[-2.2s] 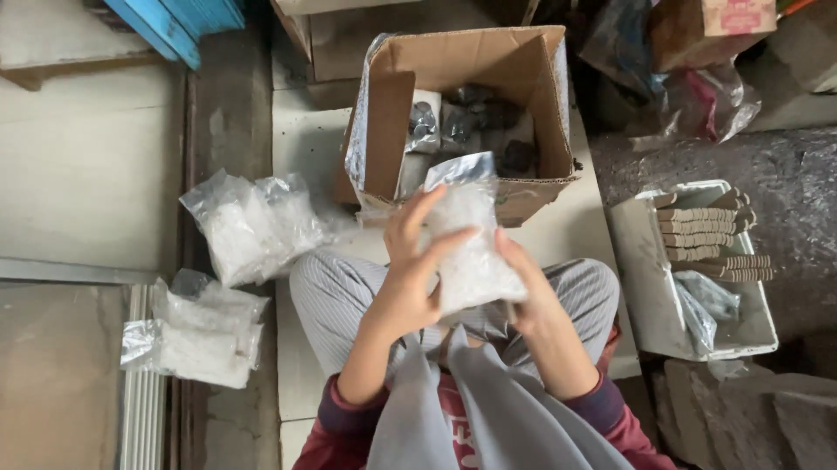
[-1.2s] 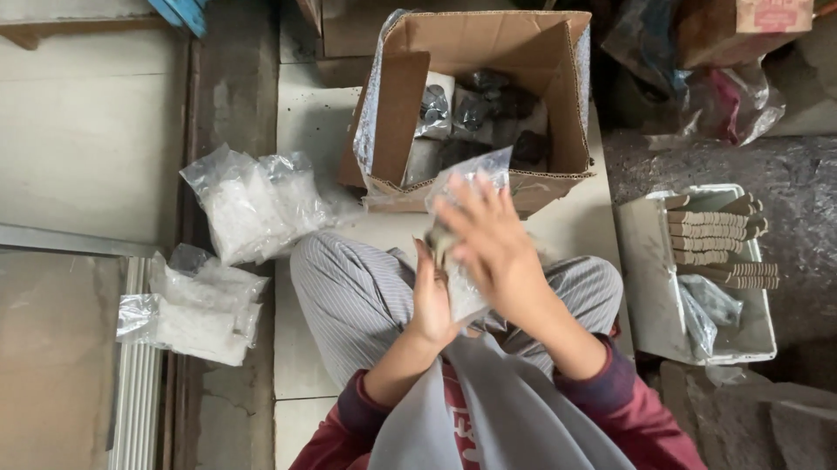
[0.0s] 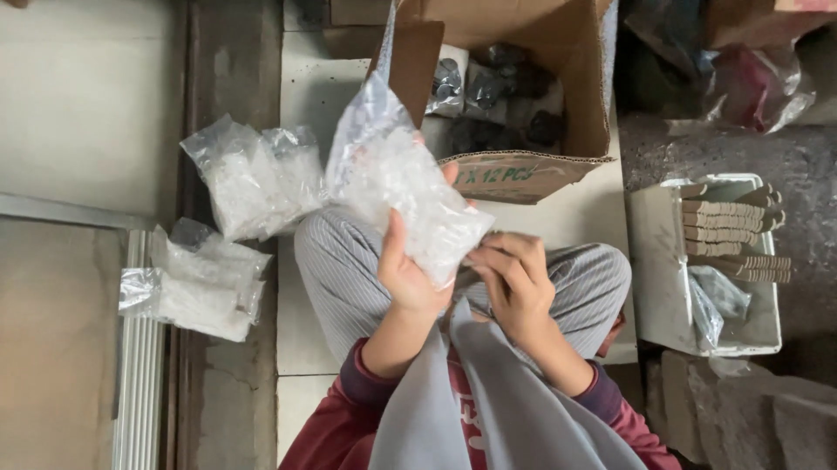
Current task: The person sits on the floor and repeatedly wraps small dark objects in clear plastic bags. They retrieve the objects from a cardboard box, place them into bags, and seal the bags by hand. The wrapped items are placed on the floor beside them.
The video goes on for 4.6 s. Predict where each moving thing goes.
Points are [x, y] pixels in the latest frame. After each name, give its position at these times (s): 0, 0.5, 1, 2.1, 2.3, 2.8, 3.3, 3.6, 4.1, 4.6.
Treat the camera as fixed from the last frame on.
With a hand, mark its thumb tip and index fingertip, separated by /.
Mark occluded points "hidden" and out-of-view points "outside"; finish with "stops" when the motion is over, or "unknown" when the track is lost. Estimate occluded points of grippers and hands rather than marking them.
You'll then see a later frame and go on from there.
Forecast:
clear plastic bag of white crystals: [403, 189] [413, 184] [423, 180] [416, 186] [417, 186] [425, 195] [427, 198] [423, 198] [414, 212] [429, 238]
gray-brown cloth rag: [471, 272] [469, 265] [467, 260] [467, 275] [480, 270] [501, 275] [507, 274] [491, 285] [495, 292] [488, 276]
left hand: [392, 207]/[407, 157] [394, 198]/[413, 151] [406, 203]/[407, 158] [385, 201]/[410, 156] [389, 203]/[415, 159] [385, 197]/[428, 158] [386, 195]/[437, 156] [381, 195]/[431, 156] [377, 247]/[412, 180] [389, 280]/[413, 201]
right hand: [475, 264]/[473, 254] [458, 294]/[450, 281] [477, 288]/[472, 269] [456, 310]/[444, 293] [474, 286]/[462, 277] [515, 263]/[507, 254] [523, 268]/[519, 252] [528, 270]/[521, 259] [510, 253]/[494, 237] [488, 269]/[487, 248]

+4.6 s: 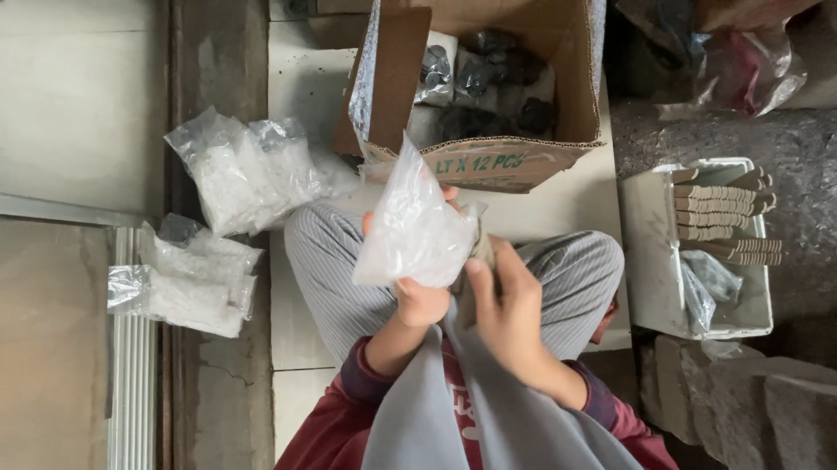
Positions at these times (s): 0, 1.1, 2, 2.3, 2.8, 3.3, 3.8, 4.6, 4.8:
clear plastic bag of white crystals: [416, 225] [415, 197] [419, 204] [421, 190] [417, 197] [432, 214] [424, 206] stops
gray-brown cloth rag: [476, 261] [461, 225] [448, 255] [432, 262] [508, 233] [517, 261] [511, 270] [538, 265] [569, 245]
left hand: [376, 267]/[400, 187] [381, 196]/[422, 174] [387, 195]/[428, 178] [382, 191]/[425, 176] [376, 183]/[430, 169] [397, 194]/[446, 182] [386, 197]/[437, 181] [383, 205]/[440, 182] [381, 209]/[440, 183]
right hand: [476, 254]/[475, 233] [470, 239]/[453, 231] [456, 249]/[436, 241] [447, 285]/[424, 273] [533, 209]/[522, 194] [491, 251]/[500, 237] [489, 259]/[496, 253] [587, 255]/[576, 233] [601, 263]/[614, 238]

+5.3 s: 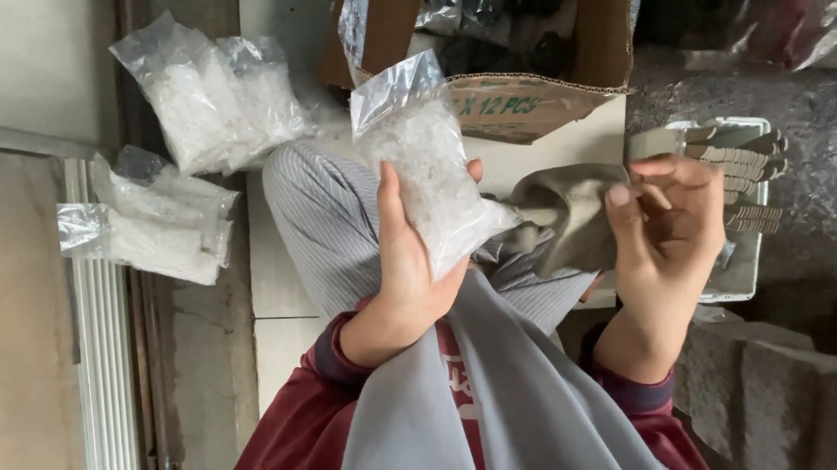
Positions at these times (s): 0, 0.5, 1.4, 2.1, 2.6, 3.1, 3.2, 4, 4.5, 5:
clear plastic bag of white crystals: [429, 167] [441, 170] [446, 181] [501, 184] [511, 226] [497, 234] [495, 239] [523, 242] [528, 249] [515, 257]
gray-brown cloth rag: [575, 215] [582, 215] [508, 246] [532, 254] [542, 262] [556, 262] [557, 263] [573, 260] [561, 270] [586, 252]
left hand: [380, 164]/[443, 134] [394, 165]/[449, 136] [406, 164]/[480, 154] [442, 163]/[447, 153] [544, 280]/[548, 223] [522, 227]/[529, 218] [529, 234]/[525, 227] [515, 242]/[522, 234] [532, 250]/[531, 241] [541, 296]/[538, 286]
right hand: [614, 184]/[640, 172] [633, 176]/[640, 164] [500, 257]/[509, 226] [572, 218]/[576, 222] [578, 254]/[594, 254] [546, 223]/[543, 207] [536, 230]/[539, 225] [569, 221]/[563, 232] [561, 227]/[558, 231] [562, 293]/[570, 297]

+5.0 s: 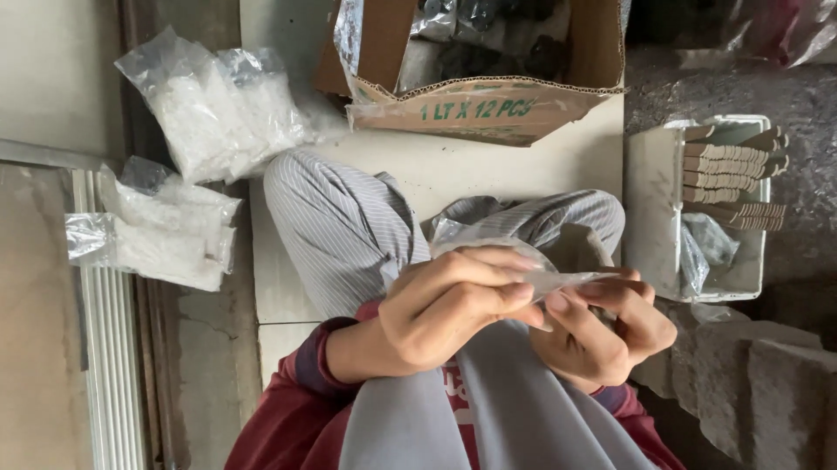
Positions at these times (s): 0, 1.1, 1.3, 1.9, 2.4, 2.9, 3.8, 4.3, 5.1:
clear plastic bag of white crystals: [504, 258] [502, 260] [503, 261] [504, 261] [519, 264] [517, 240] [524, 248] [526, 257] [525, 229]
gray-brown cloth rag: [575, 252] [556, 248] [557, 248] [560, 251] [582, 220] [581, 235] [572, 245] [567, 257] [568, 272]
left hand: [528, 296]/[523, 286] [551, 327]/[535, 308] [552, 326]/[534, 308] [552, 330]/[534, 309] [538, 281]/[513, 275] [521, 209]/[510, 229] [519, 233]/[520, 248] [525, 235]/[518, 255] [512, 244]/[505, 258]
right hand: [553, 294]/[561, 298] [510, 325]/[545, 305] [520, 317]/[553, 314] [542, 308]/[553, 327] [560, 269]/[563, 282] [540, 206]/[545, 214] [536, 226]/[531, 230] [534, 240]/[526, 230] [542, 241]/[533, 248]

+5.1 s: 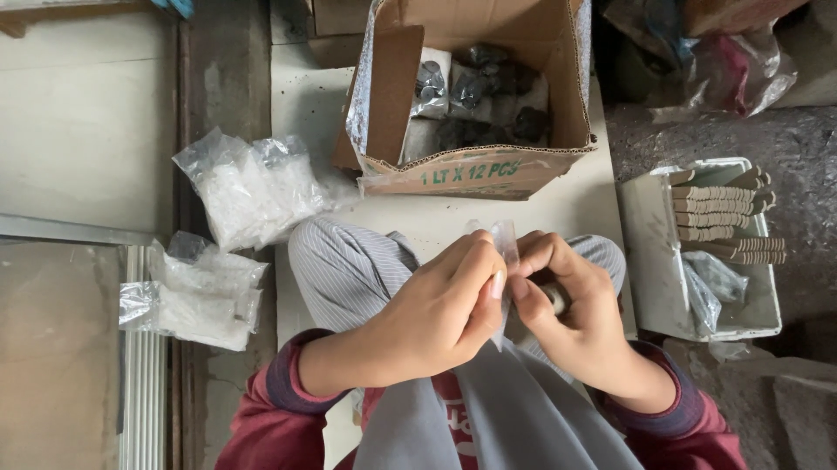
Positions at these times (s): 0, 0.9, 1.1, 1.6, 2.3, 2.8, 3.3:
clear plastic bag of white crystals: [502, 268] [503, 270] [503, 270] [501, 275] [497, 285] [491, 269] [455, 249]
gray-brown cloth rag: [544, 303] [546, 309] [543, 309] [526, 329] [538, 310] [523, 312] [583, 251]
left hand: [490, 280]/[485, 292] [493, 283]/[484, 295] [490, 282]/[483, 294] [490, 282]/[479, 295] [484, 302]/[477, 301] [517, 381]/[496, 287] [421, 235]/[432, 241]
right hand: [519, 278]/[513, 285] [522, 281]/[513, 284] [522, 279]/[512, 281] [524, 277]/[507, 278] [513, 283]/[510, 292] [522, 265]/[513, 269] [692, 237]/[637, 179]

